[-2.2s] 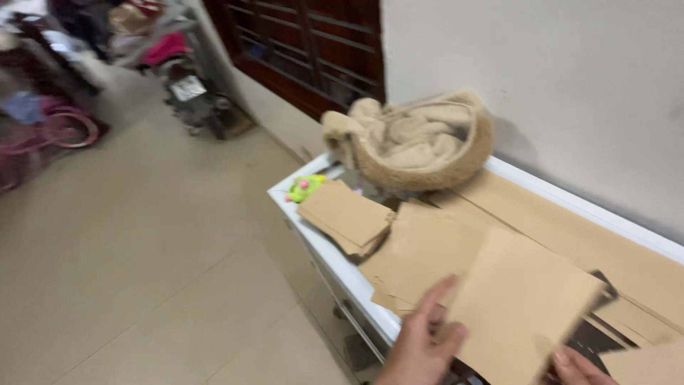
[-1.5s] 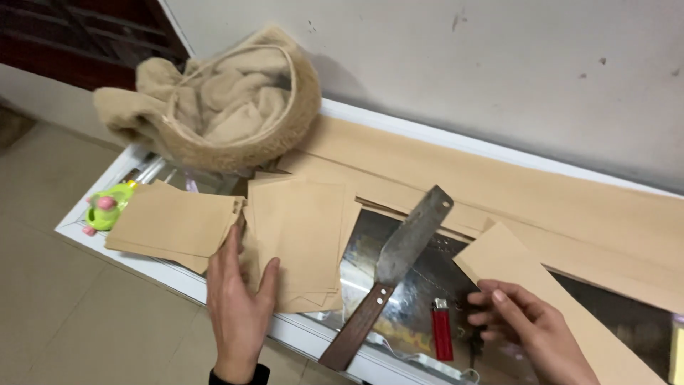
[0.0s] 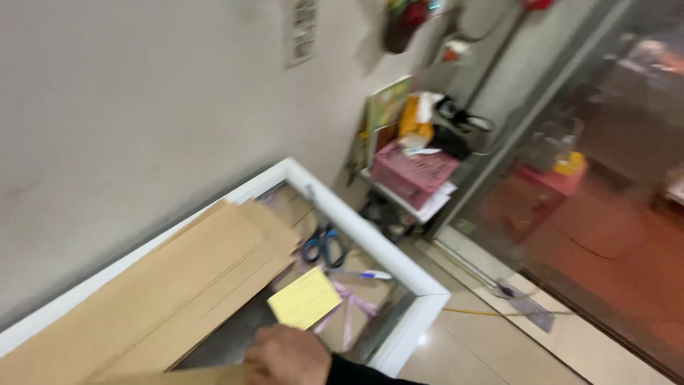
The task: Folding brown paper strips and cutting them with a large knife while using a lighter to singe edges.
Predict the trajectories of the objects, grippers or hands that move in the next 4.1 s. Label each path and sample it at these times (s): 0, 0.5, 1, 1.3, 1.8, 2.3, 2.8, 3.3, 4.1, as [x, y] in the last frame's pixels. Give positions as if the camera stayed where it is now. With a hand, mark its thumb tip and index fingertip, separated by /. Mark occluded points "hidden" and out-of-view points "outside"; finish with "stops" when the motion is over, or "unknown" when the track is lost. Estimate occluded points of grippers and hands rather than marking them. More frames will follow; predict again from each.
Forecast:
short brown paper strip: [182, 378] [208, 372] [238, 366] outside outside outside outside outside outside

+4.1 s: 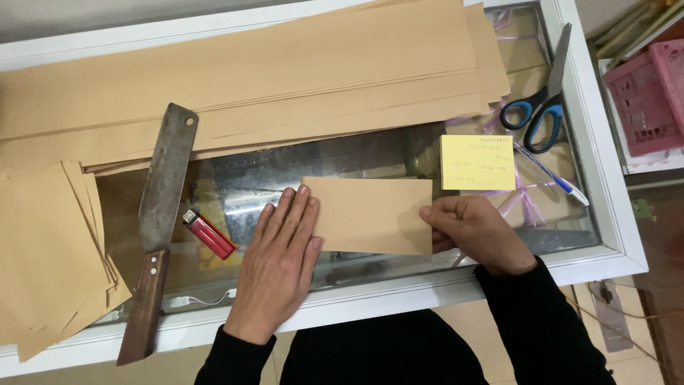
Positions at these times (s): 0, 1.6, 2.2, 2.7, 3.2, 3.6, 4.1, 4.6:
red lighter: [208, 234] [208, 234] [208, 234] [208, 234] [196, 236] [259, 209] [291, 193] [294, 185]
short brown paper strip: [368, 215] [351, 216] [366, 217] [381, 217] [367, 217] stops
right hand: [420, 210]/[427, 233] [406, 214]/[411, 230] unknown

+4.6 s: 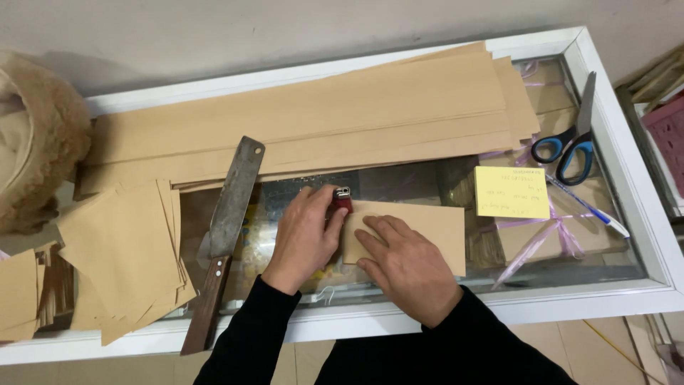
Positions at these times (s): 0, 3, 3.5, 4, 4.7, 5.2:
large knife with wooden handle: [223, 243] [223, 243] [223, 243] [218, 241] [338, 225] [344, 221]
red lighter: [342, 203] hidden [307, 242] [307, 242] hidden hidden
short brown paper strip: [404, 235] [499, 253] [360, 272] [413, 220] [502, 212] [501, 205]
left hand: [342, 209]/[334, 208] [429, 224]/[427, 230] [284, 266]/[292, 261] [234, 271]/[196, 239] [320, 260]/[299, 234] [328, 256]/[309, 229]
right hand: [358, 262]/[357, 232] [538, 234]/[541, 241] [367, 279]/[364, 274] [413, 217]/[407, 224] [504, 206]/[487, 200] [503, 201]/[487, 197]

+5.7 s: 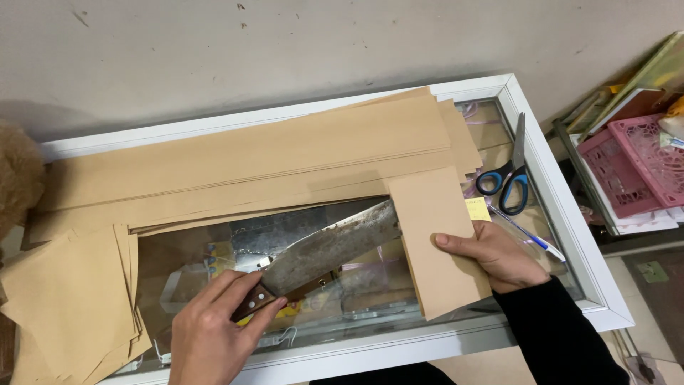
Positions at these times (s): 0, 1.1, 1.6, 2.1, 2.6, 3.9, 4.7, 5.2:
large knife with wooden handle: [291, 267] [333, 263] [325, 265] [323, 266] [328, 268] [341, 273] [336, 271] [291, 261]
short brown paper strip: [440, 242] [419, 269] [416, 270] [417, 272] [411, 275] [411, 291] [413, 299] [413, 306]
left hand: [283, 299]/[263, 272] [320, 288]/[304, 264] [314, 295]/[297, 269] [309, 293]/[293, 267] [318, 297]/[301, 269] [332, 296]/[316, 269] [325, 298]/[308, 271] [282, 297]/[264, 267]
right hand: [438, 240]/[428, 235] [416, 271]/[410, 272] [413, 276]/[406, 275] [416, 277]/[408, 278] [408, 282]/[401, 282] [414, 299]/[404, 297] [411, 306]/[401, 300] [411, 311]/[411, 312]

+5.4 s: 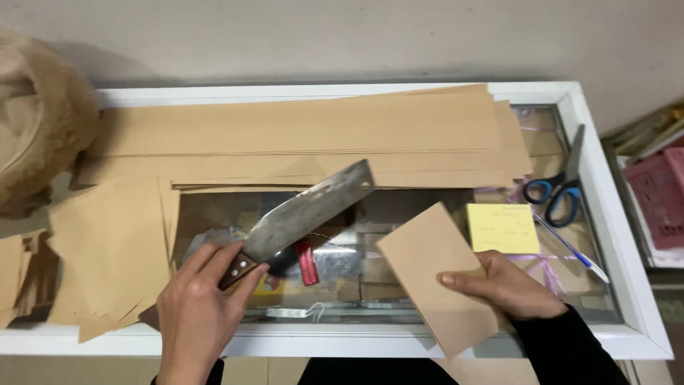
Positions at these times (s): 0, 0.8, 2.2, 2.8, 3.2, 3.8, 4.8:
large knife with wooden handle: [269, 235] [216, 277] [212, 278] [212, 269] [203, 267] [205, 257] [199, 276]
short brown paper strip: [440, 278] [373, 229] [135, 253] stops
long brown paper strip: [294, 128] [294, 128] [294, 128] [286, 126] [292, 127] [297, 130] [308, 156]
left hand: [265, 269]/[242, 246] [216, 310]/[197, 281] [129, 300]/[111, 279] [208, 293]/[183, 270] [195, 290]/[172, 269] [227, 272]/[204, 247] [342, 297]/[348, 271]
right hand: [442, 280]/[436, 288] [368, 228]/[359, 226] [324, 204]/[327, 195] [469, 131]/[506, 115] [480, 128]/[496, 129] [509, 112]/[514, 131] [519, 158]/[511, 171]

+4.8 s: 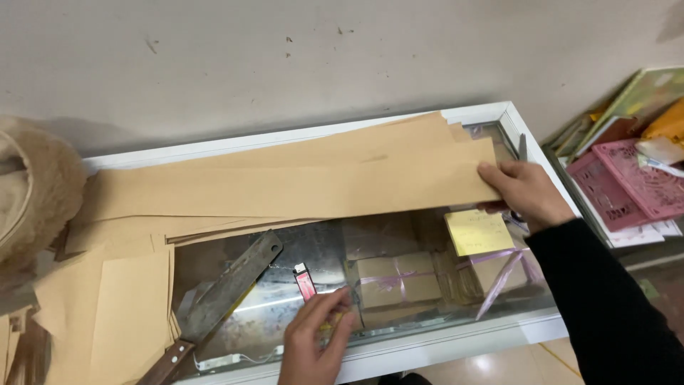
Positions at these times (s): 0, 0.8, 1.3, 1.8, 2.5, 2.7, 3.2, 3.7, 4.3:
long brown paper strip: [294, 192] [340, 250] [201, 275] [343, 279] [344, 286] stops
left hand: [351, 315]/[352, 290] [257, 238]/[265, 227] [132, 271]/[139, 268] [384, 297]/[395, 256] [409, 306]/[407, 271] [410, 305]/[408, 273] stops
right hand: [478, 166]/[475, 178] [556, 254]/[546, 255] [483, 264]/[480, 275] [458, 272]/[454, 287] [454, 275]/[460, 288] stops

